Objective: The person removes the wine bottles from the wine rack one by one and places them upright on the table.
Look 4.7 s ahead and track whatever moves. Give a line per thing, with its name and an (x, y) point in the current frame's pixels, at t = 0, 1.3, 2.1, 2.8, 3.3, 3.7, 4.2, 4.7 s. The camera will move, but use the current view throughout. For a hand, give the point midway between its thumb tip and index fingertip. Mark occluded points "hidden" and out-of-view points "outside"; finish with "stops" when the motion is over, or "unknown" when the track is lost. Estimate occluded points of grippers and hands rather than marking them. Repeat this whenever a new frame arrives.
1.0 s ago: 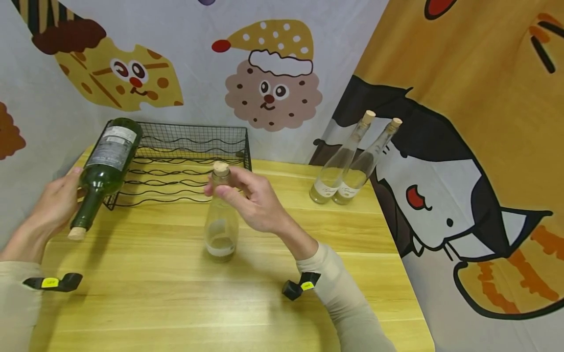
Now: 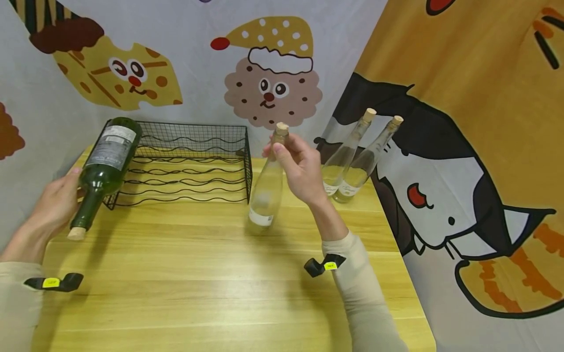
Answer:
clear glass bottle with cork: (267, 188) (302, 163) (307, 165) (309, 165) stops
right hand: (273, 142) (319, 118) (327, 118) (328, 118) (330, 119) (334, 118) (343, 118) (304, 131)

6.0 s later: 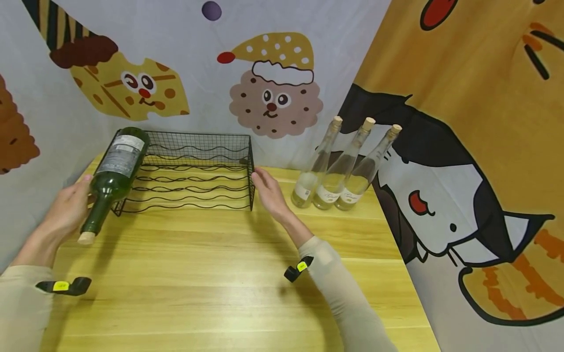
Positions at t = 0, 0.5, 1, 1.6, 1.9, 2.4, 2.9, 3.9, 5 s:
green wine bottle with cork: (115, 175) (115, 175) (115, 175) (115, 175) (115, 175) (115, 175) (115, 174) (115, 172) (101, 169)
left hand: (93, 181) (92, 180) (88, 176) (78, 171) (82, 181) (88, 201) (105, 214) (97, 207) (80, 186)

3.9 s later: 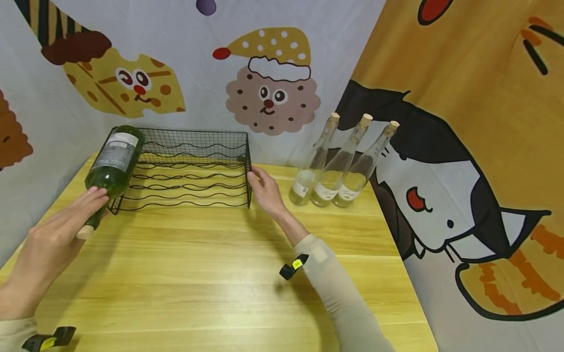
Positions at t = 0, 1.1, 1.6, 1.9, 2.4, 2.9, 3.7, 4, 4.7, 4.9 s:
green wine bottle with cork: (111, 170) (96, 168) (108, 167) (126, 176) (147, 190) (166, 204) (184, 218) (190, 222) (197, 215) (196, 211)
left hand: (92, 206) (73, 185) (65, 183) (80, 184) (106, 193) (131, 200) (170, 213) (177, 213) (196, 191) (193, 187)

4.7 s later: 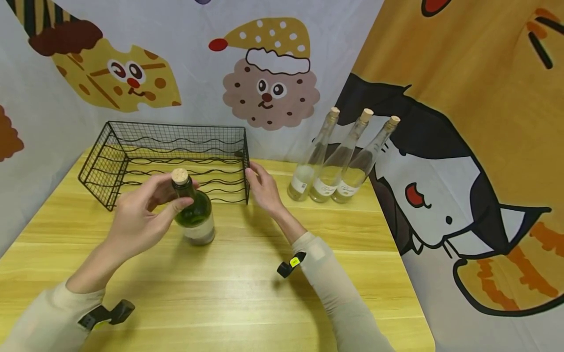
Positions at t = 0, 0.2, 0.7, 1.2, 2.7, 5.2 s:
left hand: (193, 189) (190, 184) (187, 174) (186, 173) (88, 158) (84, 168)
right hand: (248, 164) (248, 164) (248, 164) (248, 164) (250, 162) (182, 168)

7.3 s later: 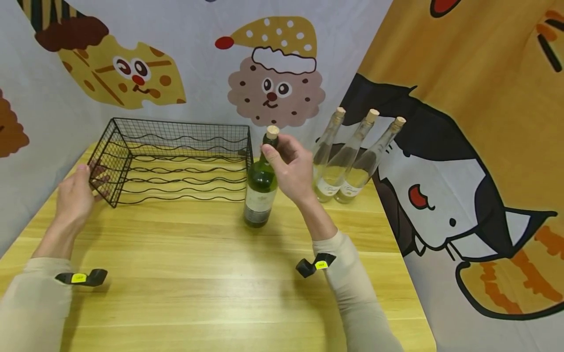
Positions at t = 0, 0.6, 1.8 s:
green wine bottle with cork: (262, 184) (281, 168) (287, 162)
left hand: (87, 169) (91, 174) (92, 180)
right hand: (266, 144) (290, 128) (300, 123)

